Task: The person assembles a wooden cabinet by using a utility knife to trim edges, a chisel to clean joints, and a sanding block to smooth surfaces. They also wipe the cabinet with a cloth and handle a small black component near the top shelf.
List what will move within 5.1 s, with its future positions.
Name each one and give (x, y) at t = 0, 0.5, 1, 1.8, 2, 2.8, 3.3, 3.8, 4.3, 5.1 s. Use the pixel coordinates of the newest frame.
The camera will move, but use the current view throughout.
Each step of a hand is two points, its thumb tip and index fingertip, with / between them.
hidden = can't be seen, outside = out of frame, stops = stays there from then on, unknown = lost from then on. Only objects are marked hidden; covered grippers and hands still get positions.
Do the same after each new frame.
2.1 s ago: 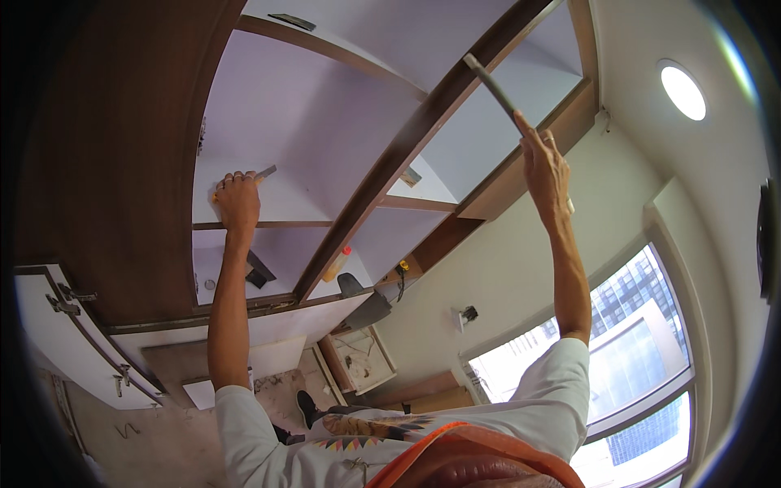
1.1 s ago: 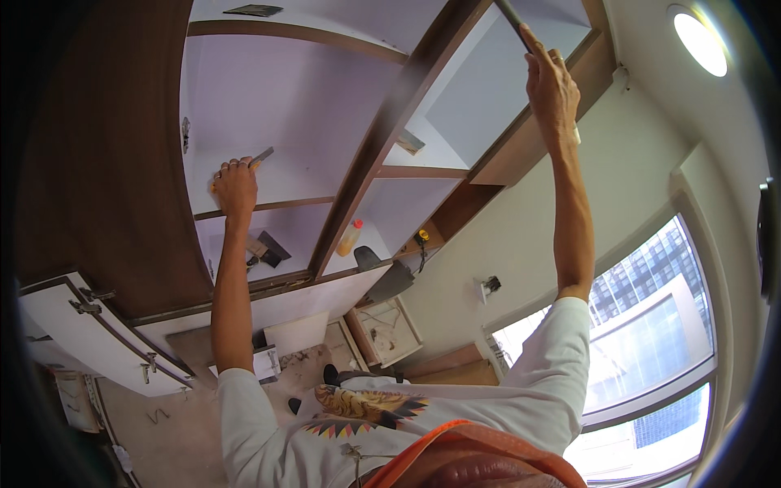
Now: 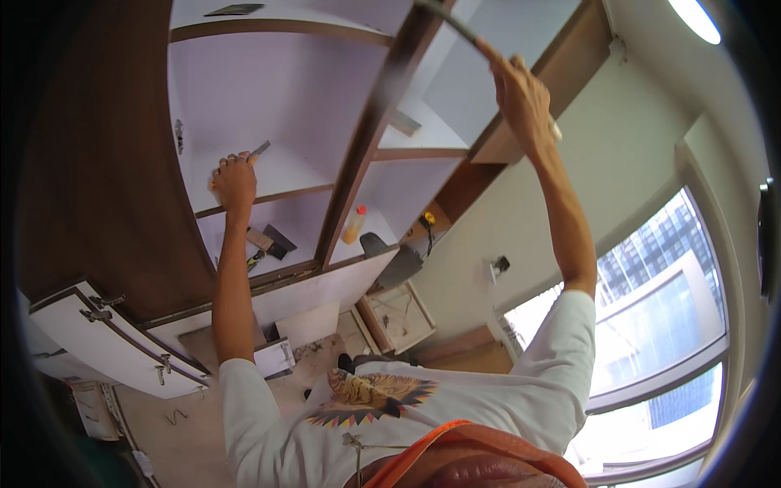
metal file with wooden handle: (494, 59) (453, 209) (406, 220) (437, 151) (424, 130) (454, 65) (471, 53) (427, 122) (415, 138) (454, 122)
left hand: (249, 165)/(245, 155) (298, 132)/(305, 118) (435, 57)/(439, 24) (337, 119)/(349, 103) (303, 137)/(311, 126) (306, 158)/(310, 153) stops
right hand: (499, 71)/(485, 46) (444, 228)/(453, 204) (405, 245)/(407, 226) (438, 173)/(443, 146) (430, 155)/(430, 126) (448, 89)/(456, 62) (459, 79)/(469, 56) (432, 136)/(434, 109) (414, 153)/(420, 130) (452, 130)/(461, 112)

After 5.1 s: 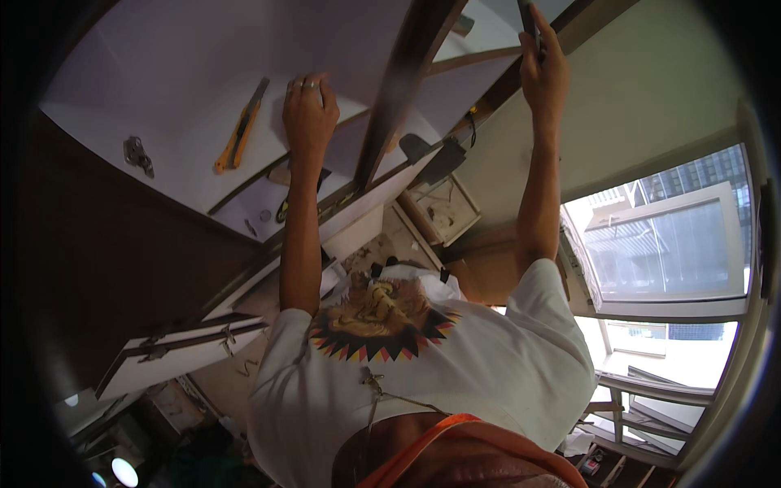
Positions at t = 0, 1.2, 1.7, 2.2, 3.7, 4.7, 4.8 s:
metal file with wooden handle: (530, 24) (487, 16) (498, 17) (504, 19) (497, 22) (483, 19) (482, 19)
left hand: (325, 81)/(326, 74) (394, 150)/(376, 127) (435, 79)/(418, 39) (417, 106)/(377, 81) (398, 119)/(373, 96) (404, 130)/(374, 115) (405, 132)/(375, 116)
right hand: (528, 34)/(538, 12) (461, 0)/outside outside outside outside outside outside

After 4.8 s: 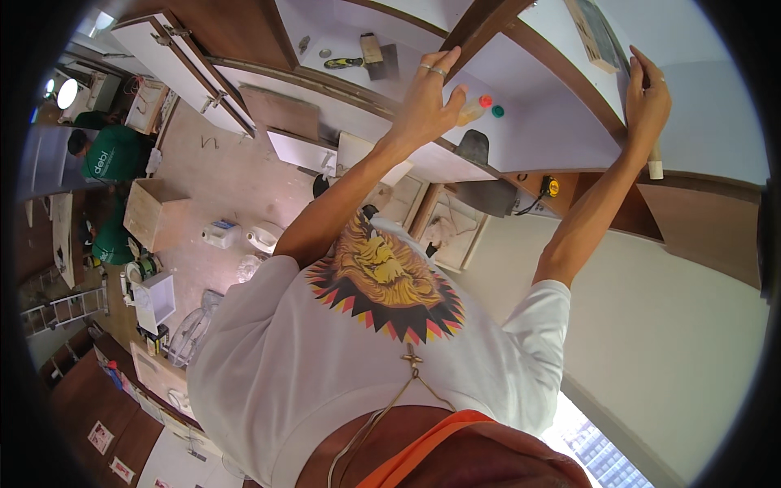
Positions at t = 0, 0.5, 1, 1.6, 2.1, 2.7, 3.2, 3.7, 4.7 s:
wooden sanding block: (593, 34) (593, 34) (608, 50) outside hidden hidden hidden hidden hidden
left hand: (462, 88)/(455, 49) (461, 97)/(461, 62) (418, 122)/(436, 98) (544, 2)/outside unknown
right hand: (637, 59)/(632, 47) (641, 66)/(640, 58) (595, 46)/(616, 43) (562, 52)/(566, 20) (640, 75)/(640, 67) (630, 65)/(634, 61) (627, 61)/(635, 63) (616, 62)/(628, 64) (609, 54)/(621, 58)

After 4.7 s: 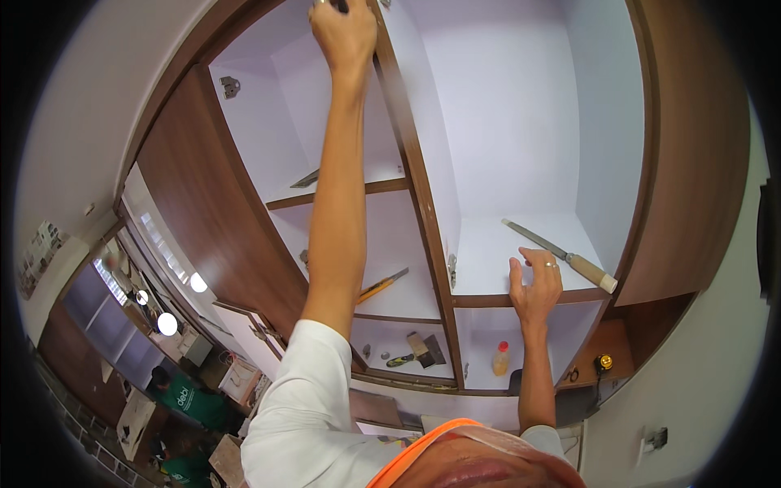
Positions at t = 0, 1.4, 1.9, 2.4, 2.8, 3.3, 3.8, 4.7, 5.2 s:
wooden sanding block: (340, 6) (393, 128) (411, 172) (430, 258) (437, 257) (452, 318) (454, 312) (468, 280) (458, 321)
left hand: outside (407, 141)/(374, 116) (427, 188)/(392, 158) (443, 255)/(414, 228) (447, 269)/(421, 242) (461, 328)/(439, 304) (475, 311)/(435, 289) (492, 298)/(447, 272) (484, 322)/(445, 298)
right hand: (513, 260)/(521, 253) (510, 260)/(517, 254) (512, 260)/(520, 253) (514, 258)/(520, 251) (513, 255)/(521, 249) (522, 255)/(529, 250) (526, 249)/(534, 249) stops

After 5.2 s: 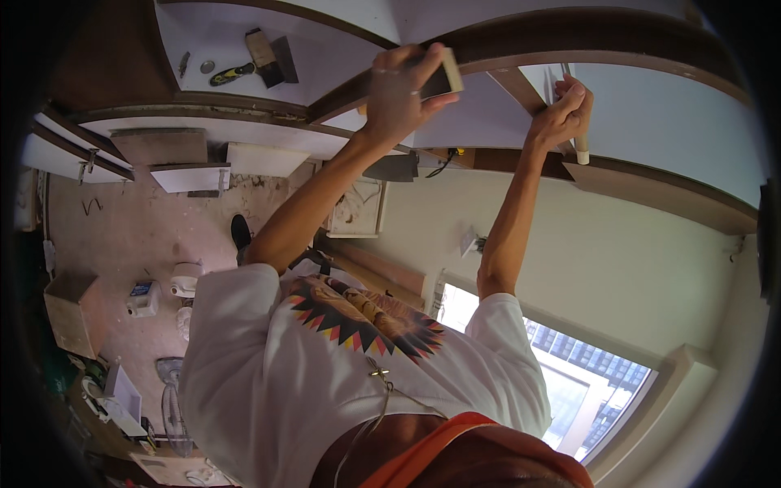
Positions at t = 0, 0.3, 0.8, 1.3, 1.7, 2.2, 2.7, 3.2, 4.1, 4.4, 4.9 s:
wooden sanding block: (439, 74) (480, 62) (385, 95) (359, 102) (351, 106) (387, 97) (359, 101) (330, 119) (319, 120) (321, 117) (341, 110)
left hand: (466, 93)/(460, 42) (481, 95)/(480, 41) (400, 116)/(388, 74) (373, 119)/(357, 82) (369, 115)/(352, 81) (389, 118)/(380, 77) (369, 114)/(358, 79) (342, 130)/(329, 102) (330, 131)/(321, 104) (335, 127)/(324, 100) (348, 125)/(337, 94)

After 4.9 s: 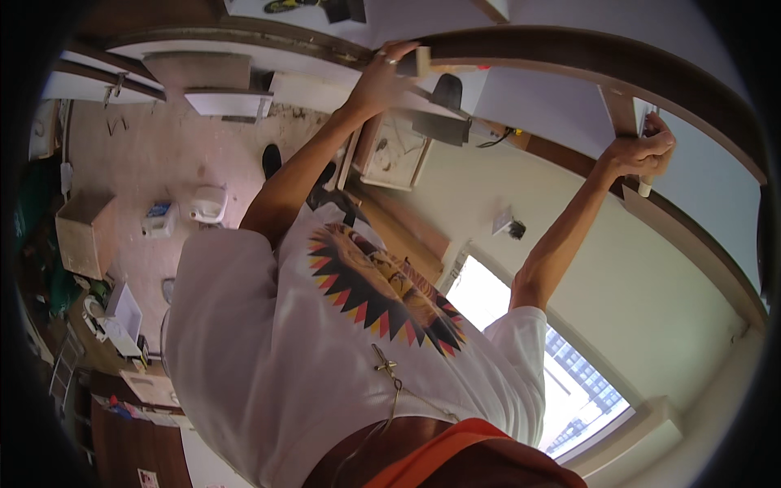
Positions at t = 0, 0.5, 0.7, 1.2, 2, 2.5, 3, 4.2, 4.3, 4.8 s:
wooden sanding block: (414, 62) (423, 62) (459, 59) (470, 57) (431, 74) (348, 90) (381, 107) (650, 181) (648, 161) (623, 281)
left hand: (417, 79)/(412, 45) (434, 77)/(427, 41) (461, 77)/(457, 36) (478, 77)/(473, 33) (439, 77)/(430, 42) (367, 87)/(346, 50) (388, 98)/(368, 45) (515, 208)/(506, 159) (487, 202)/(468, 158) (430, 220)/(402, 182)
right hand: (668, 135)/(646, 117) (667, 133)/(646, 114) (667, 132)/(647, 112) (666, 130)/(645, 112) (653, 114)/(645, 104) (617, 55)/(657, 71) (607, 68)/(660, 67) (645, 103)/(654, 90) (642, 83)/(650, 70) (639, 162)/(666, 142)

